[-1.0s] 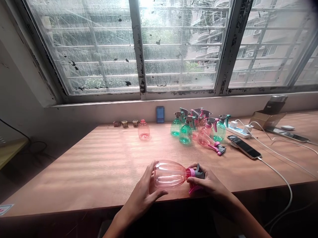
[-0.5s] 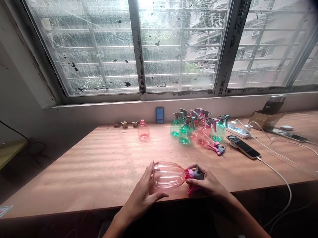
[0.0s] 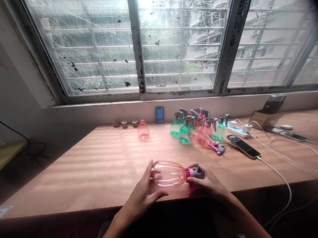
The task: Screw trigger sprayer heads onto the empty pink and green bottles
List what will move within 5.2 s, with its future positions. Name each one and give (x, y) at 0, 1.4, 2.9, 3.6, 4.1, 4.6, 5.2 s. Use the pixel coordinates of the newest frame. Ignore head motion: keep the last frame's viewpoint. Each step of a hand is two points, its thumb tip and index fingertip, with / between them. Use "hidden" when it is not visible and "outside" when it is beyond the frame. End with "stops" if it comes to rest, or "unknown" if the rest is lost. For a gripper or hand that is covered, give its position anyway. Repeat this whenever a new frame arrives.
left hand: (166, 192)/(153, 158) (162, 189)/(154, 159) stops

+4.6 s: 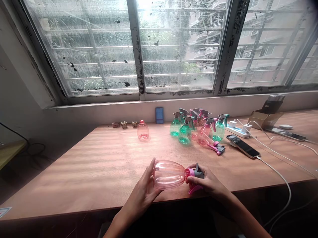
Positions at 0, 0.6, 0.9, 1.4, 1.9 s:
left hand: (161, 187)/(154, 159) (162, 188)/(153, 159) (165, 191)/(156, 161) stops

